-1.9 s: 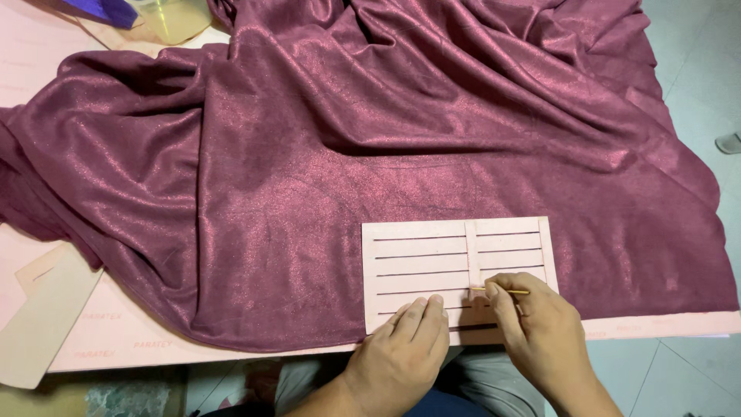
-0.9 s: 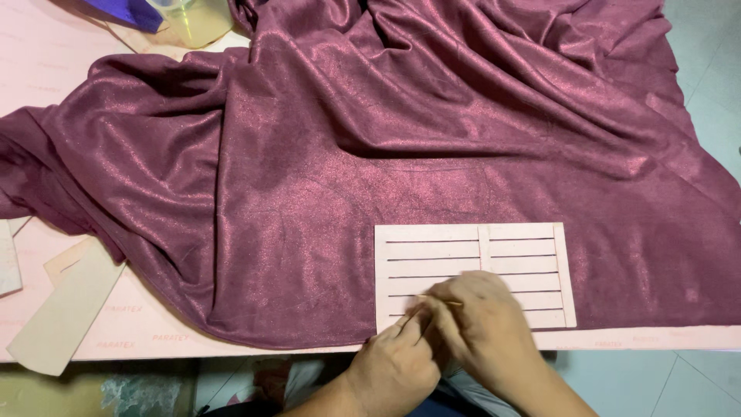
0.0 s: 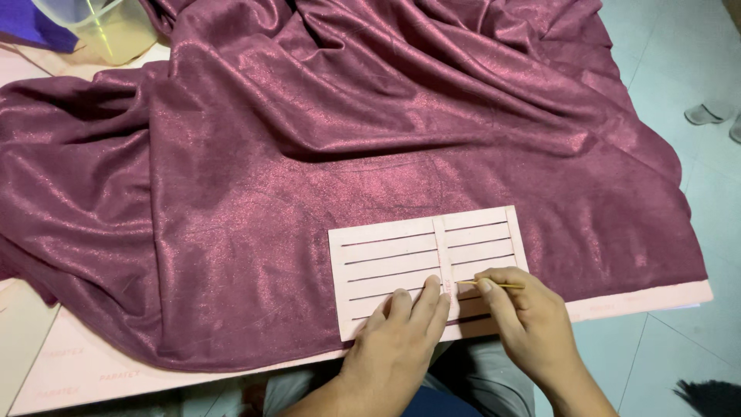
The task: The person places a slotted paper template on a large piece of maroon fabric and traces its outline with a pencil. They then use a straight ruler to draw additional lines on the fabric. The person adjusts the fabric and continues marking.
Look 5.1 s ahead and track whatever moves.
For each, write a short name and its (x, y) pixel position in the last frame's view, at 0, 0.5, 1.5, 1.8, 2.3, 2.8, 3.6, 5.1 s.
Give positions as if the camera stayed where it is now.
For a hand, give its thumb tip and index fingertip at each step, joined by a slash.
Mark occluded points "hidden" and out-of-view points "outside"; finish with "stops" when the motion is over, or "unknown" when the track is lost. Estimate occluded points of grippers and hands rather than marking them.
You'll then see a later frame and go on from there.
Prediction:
thin yellow pencil: (496, 285) (498, 298) (552, 292) (482, 309) (483, 311) (413, 322) (383, 327) (544, 298)
left hand: (420, 339)/(442, 291) (423, 336)/(437, 291) (420, 338)/(437, 291) (420, 338)/(438, 292) (432, 287)/(435, 280) (429, 263)/(428, 279) (431, 262)/(433, 278) (409, 315)/(417, 288)
right hand: (487, 284)/(483, 279) (487, 289)/(490, 283) (527, 288)/(530, 287) (481, 308)/(483, 303) (471, 312)/(468, 302) (406, 327)/(404, 319) (385, 333)/(380, 320) (528, 294)/(529, 291)

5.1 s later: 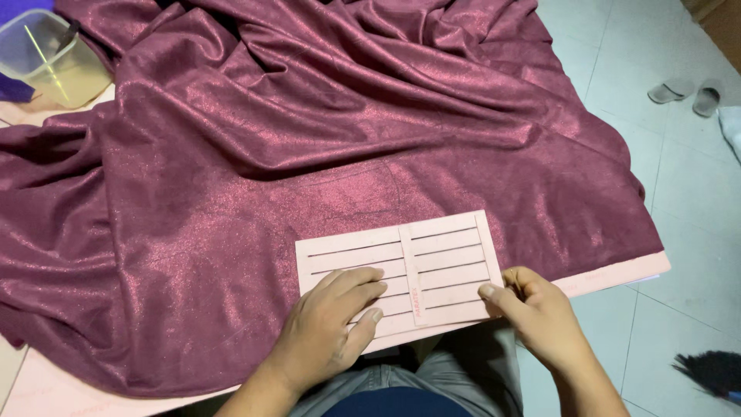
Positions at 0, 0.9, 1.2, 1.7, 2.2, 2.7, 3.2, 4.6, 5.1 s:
pink slotted paper template: (399, 278) (546, 133) (545, 135) (543, 136) (547, 133) stops
thin yellow pencil: (513, 286) (580, 224) (581, 231) (588, 230) (601, 212) hidden hidden hidden hidden
left hand: (375, 316)/(380, 289) (291, 330)/(272, 289) (353, 302)/(342, 254) (411, 255)/(411, 211) (249, 279)/(247, 246) (280, 302)/(273, 263) (94, 342)/(77, 326) (27, 355)/outside outside
right hand: (496, 284)/(499, 281) (574, 205)/(569, 206) (573, 215)/(562, 204) (576, 215)/(569, 203) (571, 209)/(578, 206) (459, 277)/(461, 254) (460, 280)/(459, 260) (503, 249)/(508, 243) (498, 248)/(501, 237)

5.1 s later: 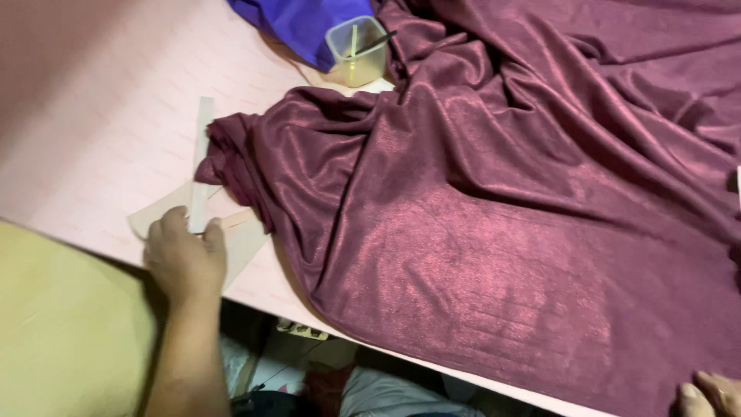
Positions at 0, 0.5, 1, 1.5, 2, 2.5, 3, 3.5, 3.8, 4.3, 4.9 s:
thin yellow pencil: hidden hidden (713, 353) (701, 357) (690, 349) (687, 363) (682, 366) (688, 372) (694, 367) (530, 299) (491, 282)
straight cardboard ruler strip: (200, 166) (380, 229) (571, 297) (573, 317) (573, 301) (598, 302) (608, 305) (579, 302) (563, 303) (566, 290) (566, 290)
left hand: (215, 227)/(188, 212) (221, 238)/(213, 233) (472, 276)/(481, 267) (454, 275)/(467, 267) (460, 292)/(467, 285) (457, 296)/(461, 286) (455, 295)/(459, 283) (522, 359)/(530, 315) (551, 381)/(549, 318) (548, 380)/(553, 327) (551, 382)/(563, 343)
right hand: (673, 380)/(684, 371) (686, 390)/(699, 375) (673, 335)/(682, 321) (652, 339)/(677, 325) (643, 335)/(675, 321) (671, 363)/(673, 341) (657, 357)/(667, 338) (658, 357)/(670, 340) (660, 354)/(677, 336) (527, 305)/(521, 298) (478, 290)/(479, 282)

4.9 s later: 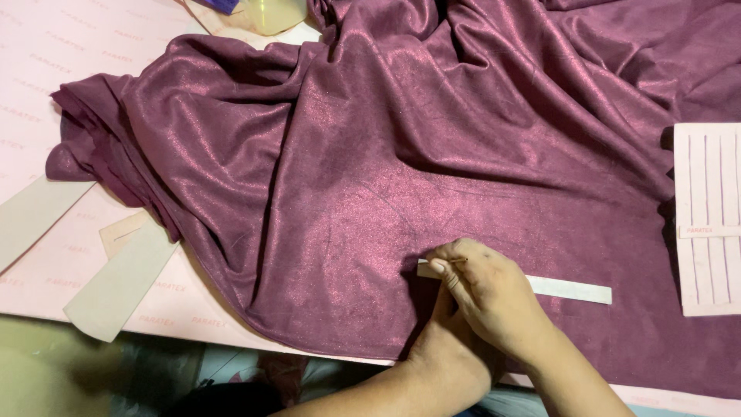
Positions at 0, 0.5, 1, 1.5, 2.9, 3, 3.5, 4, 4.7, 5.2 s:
thin yellow pencil: (447, 262) (448, 260) (458, 267) (506, 275) (639, 333) (636, 327) (655, 329) (621, 316) (610, 302) (598, 298)
left hand: (505, 348)/(514, 309) (503, 351)/(512, 312) (495, 354)/(502, 317) (497, 365)/(488, 317) (523, 344)/(544, 297) (525, 344)/(542, 298) (526, 332)/(542, 295) (523, 305)/(542, 297) (528, 310)/(545, 296) (532, 342)/(542, 293)
right hand: (434, 273)/(434, 262) (437, 267)/(437, 258) (451, 272)/(448, 265) (501, 275)/(497, 273) (647, 331)/(628, 322) (642, 324)/(625, 315) (652, 313)/(624, 310) (630, 315)/(603, 305) (607, 295)/(590, 297) (586, 285)/(574, 290)

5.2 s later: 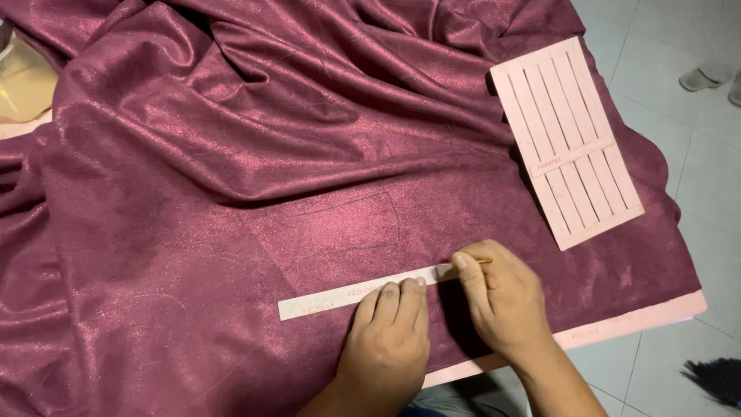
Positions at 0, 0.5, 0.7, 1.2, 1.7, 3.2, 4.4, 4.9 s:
thin yellow pencil: (470, 263) (485, 260) (533, 254) (509, 308) (519, 306) (501, 277) (512, 291) (518, 282)
straight cardboard ruler strip: (376, 288) (376, 288) (379, 288) (374, 297) (368, 286) (376, 266) (378, 256) (378, 257)
left hand: (423, 331)/(418, 279) (416, 314)/(422, 277) (412, 301)/(423, 278) (419, 306)/(430, 293) (432, 308)/(438, 278) (434, 284)/(445, 263) (432, 276)/(447, 260) (433, 278)/(447, 261)
right hand: (455, 256)/(451, 262) (488, 256)/(477, 260) (519, 260)/(502, 260) (489, 307)/(490, 297) (503, 303)/(505, 292) (496, 278)/(485, 269) (500, 285)/(490, 276) (512, 277)/(501, 276)

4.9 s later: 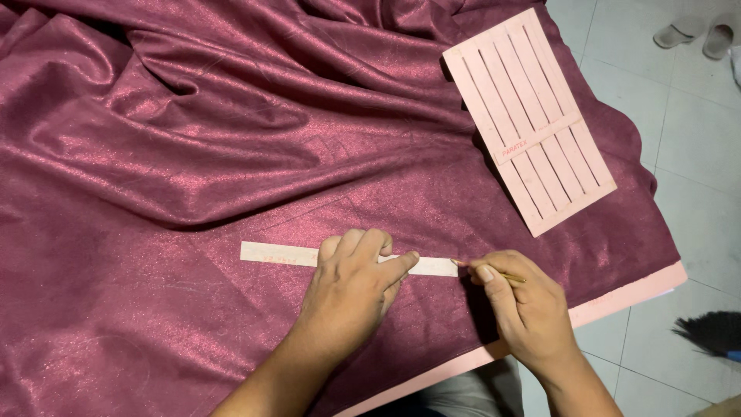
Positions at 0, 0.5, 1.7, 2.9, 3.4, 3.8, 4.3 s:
pink slotted paper template: (529, 123) (529, 123) (529, 123) (529, 123) (529, 123) (517, 66) outside
thin yellow pencil: (493, 272) (485, 268) hidden hidden (644, 218) (606, 141) hidden
straight cardboard ruler strip: (350, 259) (351, 259) (340, 347) (243, 416) outside (94, 390) (101, 366)
left hand: (405, 278)/(418, 259) (402, 277)/(418, 257) (409, 363)/(423, 345) (209, 396)/(224, 354) (106, 403)/(29, 401) (143, 383)/(90, 367) (140, 369)/(114, 356)
right hand: (487, 268)/(477, 266) (473, 265)/(464, 264) (462, 342)/(455, 321) (429, 378)/(421, 359) (618, 189)/(607, 192) (559, 129)/(557, 137) (479, 177)/(501, 137)

